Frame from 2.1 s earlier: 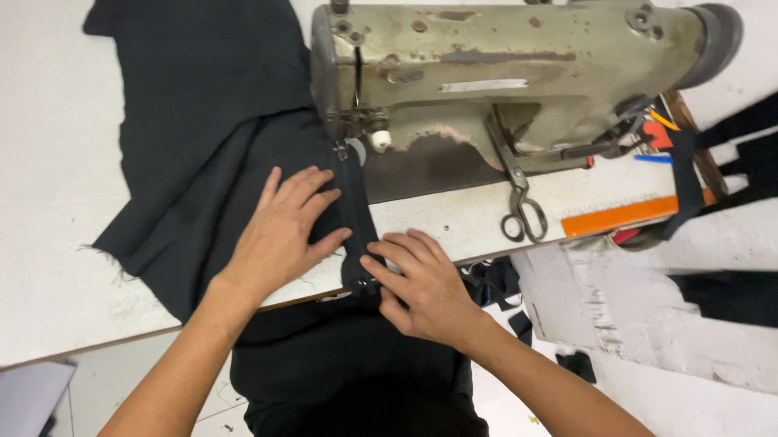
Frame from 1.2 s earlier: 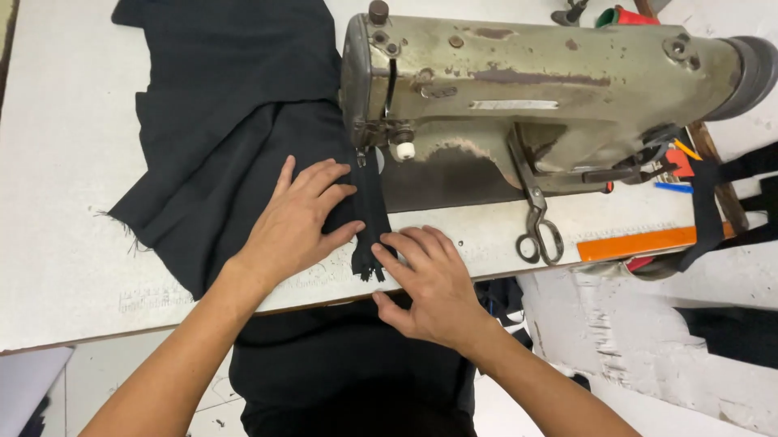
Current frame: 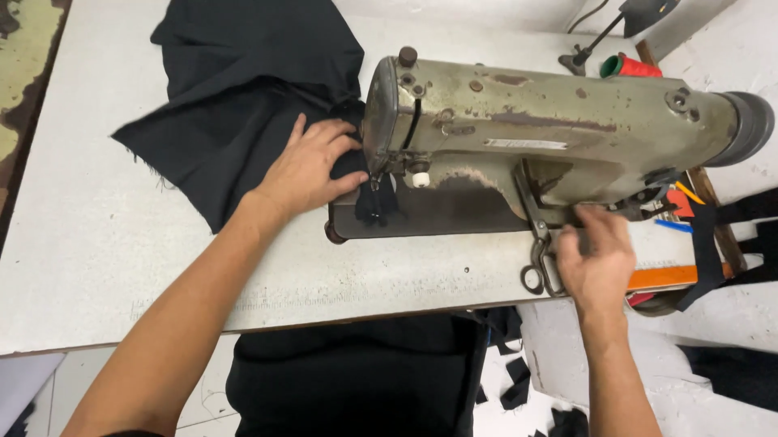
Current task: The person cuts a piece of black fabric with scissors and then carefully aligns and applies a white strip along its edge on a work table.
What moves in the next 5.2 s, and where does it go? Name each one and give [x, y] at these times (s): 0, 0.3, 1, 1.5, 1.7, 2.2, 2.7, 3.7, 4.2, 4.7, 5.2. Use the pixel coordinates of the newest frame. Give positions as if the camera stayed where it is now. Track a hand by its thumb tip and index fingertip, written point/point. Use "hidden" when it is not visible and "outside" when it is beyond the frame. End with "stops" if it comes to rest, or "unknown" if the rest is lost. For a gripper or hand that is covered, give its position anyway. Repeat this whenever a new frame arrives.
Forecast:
black fabric garment piece with zipper: [249, 103] [253, 103] [254, 94] [149, 106] [161, 108] [242, 196] [252, 193] [273, 154] [272, 150] stops
left hand: [364, 177]/[359, 150] [362, 147]/[358, 130] [371, 154]/[367, 110] [249, 158]/[253, 128] [258, 155]/[265, 136] [361, 304]/[350, 251] [359, 293]/[354, 248] [378, 240]/[372, 196] [380, 240]/[377, 183] [380, 240]/[367, 196] [378, 237]/[368, 192]
right hand: [573, 227]/[578, 207] [740, 141]/[731, 137] outside/[754, 95] [312, 196]/[315, 173] [316, 198]/[340, 218] [395, 221]/[377, 200] [351, 300]/[349, 233] [413, 172]/[423, 190] [396, 200]/[393, 197] [421, 171]/[427, 177] [594, 204]/[586, 193]

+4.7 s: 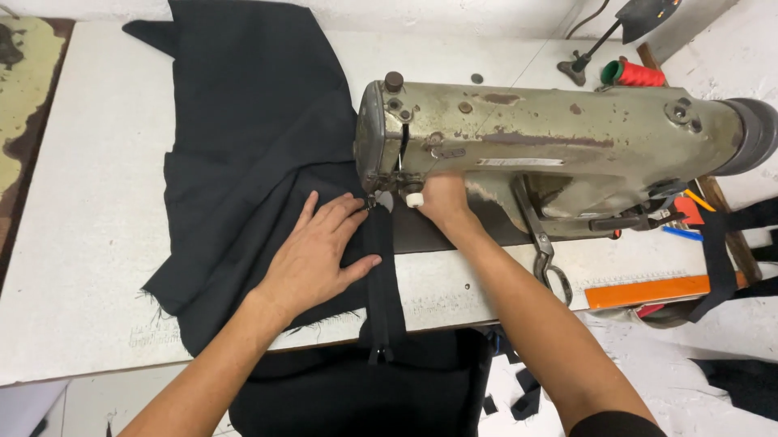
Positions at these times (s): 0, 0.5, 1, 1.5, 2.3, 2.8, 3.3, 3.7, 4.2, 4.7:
black fabric garment piece with zipper: [265, 176] [264, 170] [266, 170] [265, 147] [255, 118] [261, 116] [233, 115] [170, 150] [176, 168] [183, 169]
metal tailor's scissors: [543, 249] [543, 249] [543, 249] [543, 249] [543, 249] [543, 249] [543, 249] [530, 270] [344, 334] [356, 339]
left hand: [378, 262]/[365, 216] [376, 258]/[365, 213] [378, 276]/[373, 234] [369, 226]/[365, 192] [359, 183]/[354, 158] [362, 173]/[361, 144] [346, 173]/[337, 135] [289, 253]/[278, 187] [293, 284]/[289, 261] [292, 276]/[282, 285]
right hand: [421, 185]/[427, 192] [596, 221]/[588, 210] [387, 344]/[383, 308] [374, 297]/[382, 257] [575, 228]/[573, 220] [725, 116]/[716, 94] [673, 186]/[667, 197] [538, 312]/[542, 274] [360, 368]/[344, 331] [383, 364]/[340, 343]

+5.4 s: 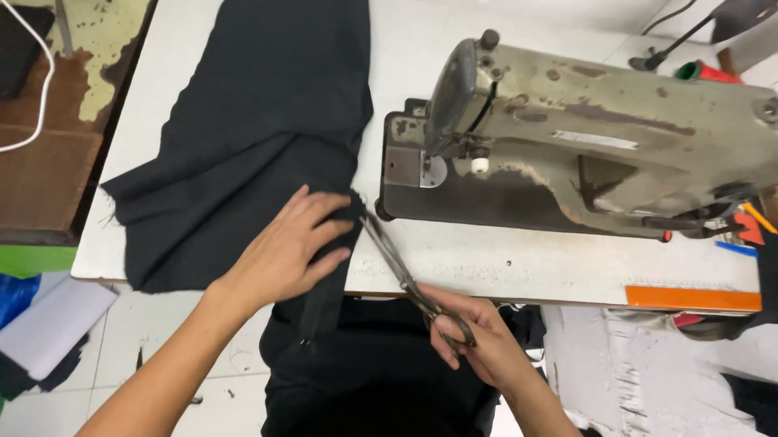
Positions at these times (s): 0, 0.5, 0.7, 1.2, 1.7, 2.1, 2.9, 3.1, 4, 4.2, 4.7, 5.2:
black fabric garment piece with zipper: [255, 158] [256, 182] [255, 181] [253, 171] [250, 159] [250, 159] [280, 169] [257, 185] [321, 250] [318, 246] [328, 254] [326, 254]
metal tailor's scissors: [410, 285] [406, 308] [395, 298] [557, 272] [587, 226] stops
left hand: [347, 252]/[349, 227] [318, 291]/[323, 270] [319, 290]/[324, 271] [392, 275]/[393, 239] [414, 187]/[422, 162] [424, 172]/[418, 173] [323, 97]/[321, 56] [248, 140]/[206, 107] [463, 228]/[463, 220] [473, 229]/[471, 223] [507, 227]/[501, 219] [511, 219]/[509, 219]
right hand: [437, 319]/[414, 284] [430, 343]/[411, 305] [410, 330]/[395, 294] [552, 305]/[561, 272] [531, 258]/[535, 234] [482, 257]/[480, 234] [322, 361]/[317, 317] [296, 354]/[288, 330] [520, 213]/[515, 198] [516, 208]/[513, 203] [531, 229]/[525, 209] [523, 224]/[519, 209]

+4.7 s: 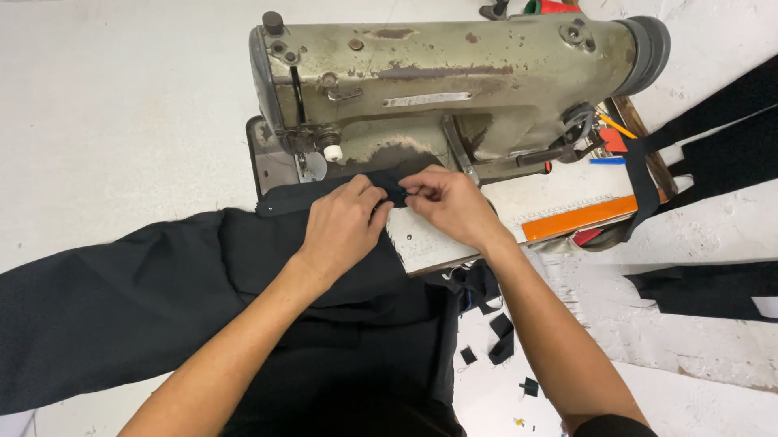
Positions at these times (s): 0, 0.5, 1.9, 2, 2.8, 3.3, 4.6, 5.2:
black fabric garment piece with zipper: [219, 285] [217, 286] [215, 290] [211, 291] [213, 289] [183, 299] [212, 314] [182, 307]
left hand: [387, 204]/[381, 198] [391, 195]/[391, 195] [347, 205]/[344, 200] [348, 205]/[343, 204] [349, 210]/[348, 212] [314, 220]/[309, 217] [296, 222]/[285, 234] [293, 232]/[294, 211]
right hand: [411, 199]/[401, 182] [400, 197]/[393, 184] [370, 203]/[362, 192] [373, 199]/[363, 193] [365, 220]/[362, 207] [368, 203]/[365, 206] [325, 272]/[343, 206] [327, 272]/[341, 207]

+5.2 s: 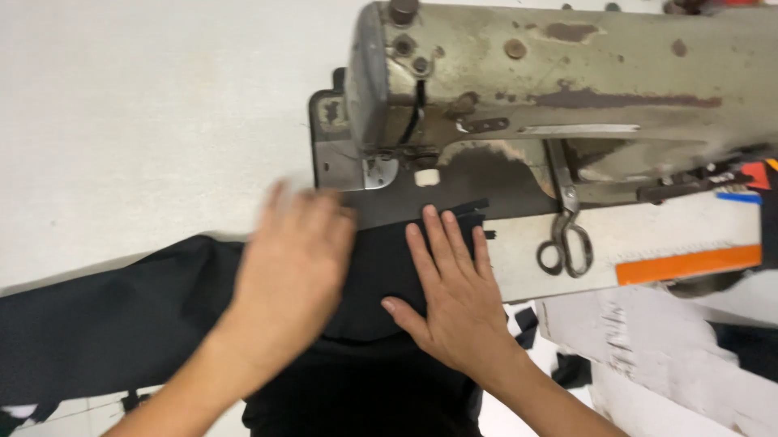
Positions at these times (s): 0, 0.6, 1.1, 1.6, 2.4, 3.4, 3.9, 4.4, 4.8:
black fabric garment piece with zipper: [219, 303] [290, 319] [290, 318] [288, 310] [280, 308] [278, 312] [278, 302] [281, 312] [278, 318]
metal tailor's scissors: [568, 209] [568, 209] [571, 269] [500, 347] [484, 325] [478, 318] [479, 315] [478, 308] [478, 317]
left hand: [353, 254]/[357, 228] [446, 290]/[441, 227] [442, 294]/[436, 227] [438, 295]/[433, 229] [437, 296]/[432, 228] [438, 297]/[432, 232] [452, 252]/[445, 241] [459, 251]/[457, 259] [459, 251]/[455, 262]
right hand: [384, 302]/[411, 227] [480, 287]/[495, 234] [590, 315]/[586, 276] [526, 400]/[505, 349] [500, 379]/[488, 324] [490, 373]/[484, 319] [482, 376]/[484, 317] [478, 370]/[481, 306] [481, 376]/[485, 322]

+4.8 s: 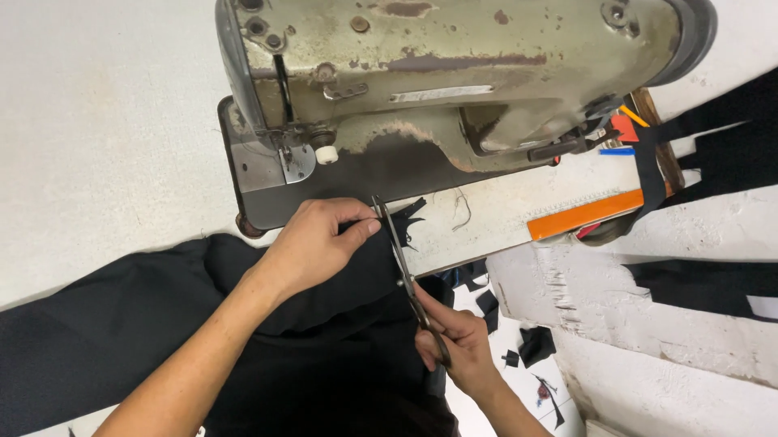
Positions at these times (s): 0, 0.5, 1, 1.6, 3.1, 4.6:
black fabric garment piece with zipper: [207, 310] [207, 337] [204, 371] [185, 357] [172, 368] [158, 384]
metal tailor's scissors: [407, 283] [413, 288] [474, 307] [454, 362] [487, 210] [505, 229]
left hand: [376, 222]/[377, 234] [380, 229]/[383, 235] [387, 275]/[368, 266] [341, 250]/[335, 233] [328, 269]/[330, 264] [318, 271]/[307, 271]
right hand: [416, 335]/[413, 285] [411, 320]/[409, 277] [463, 333]/[472, 294] [487, 384]/[454, 344] [487, 256]/[491, 216] [353, 292]/[336, 265]

